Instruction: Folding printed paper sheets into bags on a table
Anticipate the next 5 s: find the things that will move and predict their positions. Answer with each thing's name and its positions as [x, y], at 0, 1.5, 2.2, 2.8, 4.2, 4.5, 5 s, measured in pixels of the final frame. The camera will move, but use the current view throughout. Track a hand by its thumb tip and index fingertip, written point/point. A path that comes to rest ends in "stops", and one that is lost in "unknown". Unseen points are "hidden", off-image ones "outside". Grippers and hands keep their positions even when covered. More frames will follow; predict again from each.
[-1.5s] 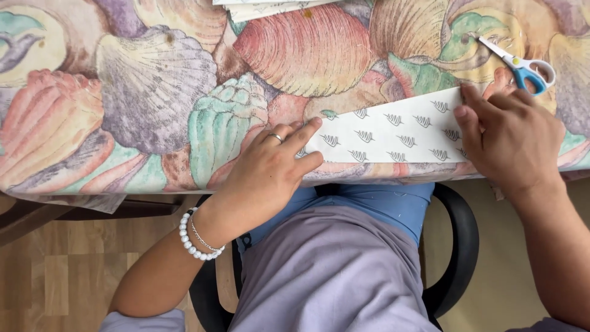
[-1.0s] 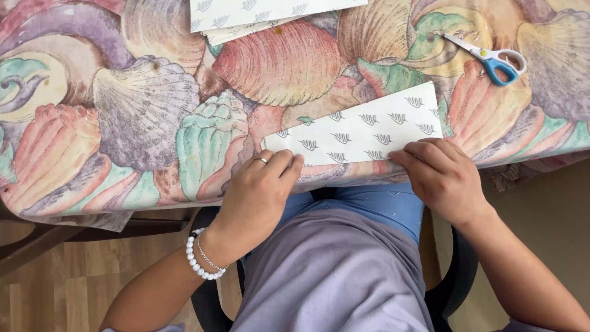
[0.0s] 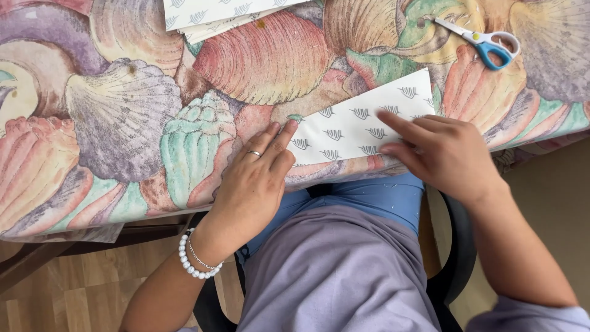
folded leaf-print paper bag: [355, 126] [368, 123] [377, 115] [459, 46] outside stops
leaf-print paper sheet with logo: [226, 10] [226, 10] [226, 10] [226, 10] outside outside outside
left hand: [282, 165]/[288, 168] [293, 162]/[294, 165] [291, 155]/[287, 158] [329, 117]/[321, 116] [221, 30]/[246, 37] [245, 31]/[241, 1] [240, 17]/[247, 7]
right hand: [384, 148]/[383, 114] [364, 148]/[352, 107] [424, 90]/[434, 100] [411, 148]/[449, 98] outside outside outside

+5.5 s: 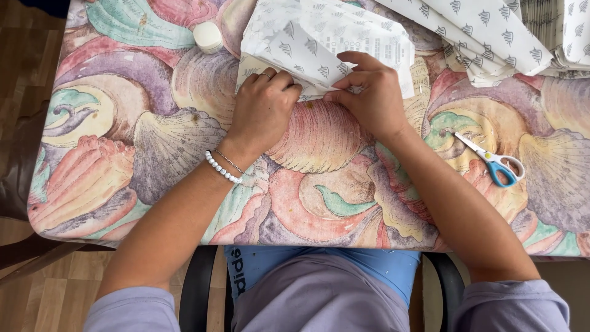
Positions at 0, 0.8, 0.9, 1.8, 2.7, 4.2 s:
leaf-print paper sheet with logo: [327, 46] [332, 52] [333, 52] [335, 179] [343, 180] [353, 176]
left hand: [282, 92]/[291, 98] [308, 84]/[300, 79] [313, 113]/[272, 62] [277, 191]/[289, 188] [261, 188]/[270, 168] [270, 182]/[273, 176]
right hand: [325, 96]/[334, 87] [330, 95]/[329, 90] [347, 87]/[337, 86] [395, 209]/[488, 149] [400, 204]/[479, 170] [402, 196]/[453, 165]

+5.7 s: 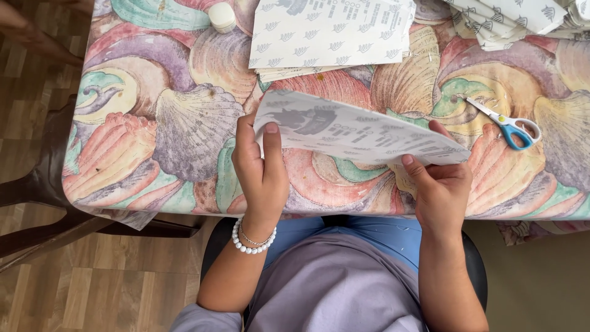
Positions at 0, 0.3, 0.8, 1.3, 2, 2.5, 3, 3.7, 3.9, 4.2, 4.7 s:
leaf-print paper sheet with logo: [355, 129] [358, 127] [341, 126] [352, 170] [354, 182] [354, 183] [349, 184] [350, 183] [350, 180] [352, 185] [360, 184]
left hand: [268, 121]/[277, 117] [273, 126]/[276, 120] [273, 128]/[274, 124] [279, 164]/[287, 157] [296, 123]/[302, 123] [294, 119]/[294, 128] [292, 123]/[293, 133] [285, 129]/[281, 138] [261, 121]/[264, 122] [292, 145]/[309, 136] [296, 152]/[323, 126]
right hand: [405, 155]/[435, 124] [403, 154]/[432, 126] [393, 105]/[403, 93] [397, 108]/[399, 116] [345, 125]/[345, 124] [347, 134]/[349, 133] [349, 143]/[336, 136] [346, 135]/[326, 136] [346, 134]/[324, 137] [344, 138]/[329, 137] [435, 139]/[395, 131]

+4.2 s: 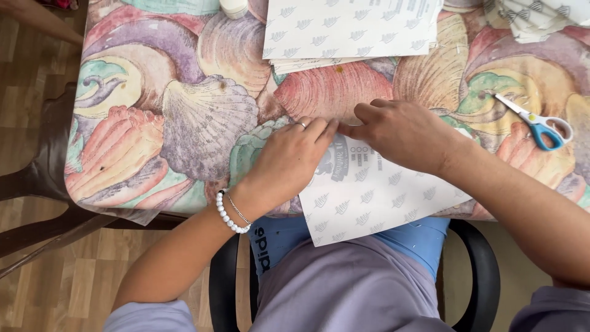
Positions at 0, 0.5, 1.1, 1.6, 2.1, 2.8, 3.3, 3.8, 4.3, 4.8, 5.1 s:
leaf-print paper sheet with logo: [376, 184] [382, 182] [382, 182] [378, 184] [378, 187] [379, 182] [380, 182] [387, 181] stops
left hand: [314, 142]/[331, 131] [316, 148]/[346, 121] [314, 150]/[345, 120] [318, 152]/[344, 124] [324, 150]/[352, 126] [360, 156]/[396, 123] [366, 151]/[395, 125] [387, 153]/[413, 130] [384, 151]/[413, 125] [386, 150]/[413, 129] [398, 150]/[404, 121]
right hand: [368, 134]/[350, 132] [464, 136]/[420, 126] [452, 140]/[409, 128] [444, 135]/[380, 127] [436, 137]/[373, 128] [450, 139]/[420, 133] [460, 137]/[447, 132] [457, 135]/[434, 130] [515, 142]/[469, 135] [479, 137]/[444, 133] [515, 144]/[490, 131]

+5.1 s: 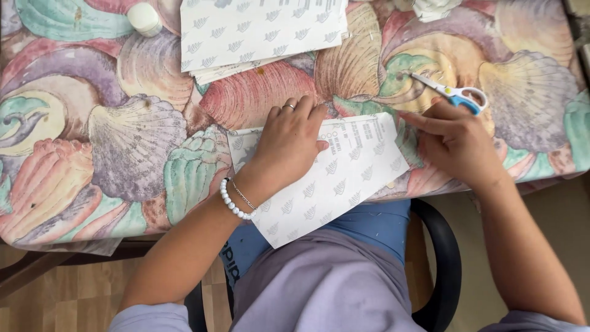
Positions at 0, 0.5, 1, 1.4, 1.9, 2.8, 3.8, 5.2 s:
leaf-print paper sheet with logo: [318, 175] [339, 163] [340, 99] [349, 123] [318, 127] [311, 142] [315, 161] [321, 160]
left hand: [325, 145]/[322, 117] [329, 130]/[322, 120] [259, 127]/[264, 122] [183, 205]/[133, 71] [123, 146]/[140, 14] [221, 142]/[231, 133] [239, 194]/[242, 191] [243, 191]/[249, 196]
right hand: [426, 124]/[400, 115] [443, 121]/[485, 61] [358, 118]/[387, 72] [382, 135]/[373, 28] [342, 116]/[256, 42] [265, 227]/[256, 204] [289, 193]/[280, 170] [339, 182]/[334, 181]

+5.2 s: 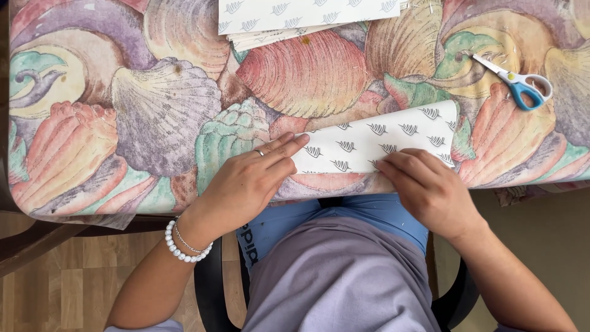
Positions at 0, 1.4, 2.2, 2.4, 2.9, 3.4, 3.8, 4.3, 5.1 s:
leaf-print paper sheet with logo: [373, 143] [374, 144] [362, 144] [371, 144] [359, 142] [360, 140] [369, 140] [380, 137] outside
left hand: [285, 172]/[290, 177] [283, 175]/[306, 165] [280, 178]/[315, 166] [280, 181]/[315, 165] [290, 185]/[316, 172] [290, 170]/[305, 169] [296, 171]/[304, 156] [324, 143]/[326, 123] outside
right hand: [389, 168]/[382, 167] [429, 174]/[410, 167] [380, 131]/[376, 118] [446, 115]/[451, 102] [414, 167]/[391, 166] [367, 180]/[358, 135] [422, 112]/[423, 114] [468, 156]/[487, 131] outside

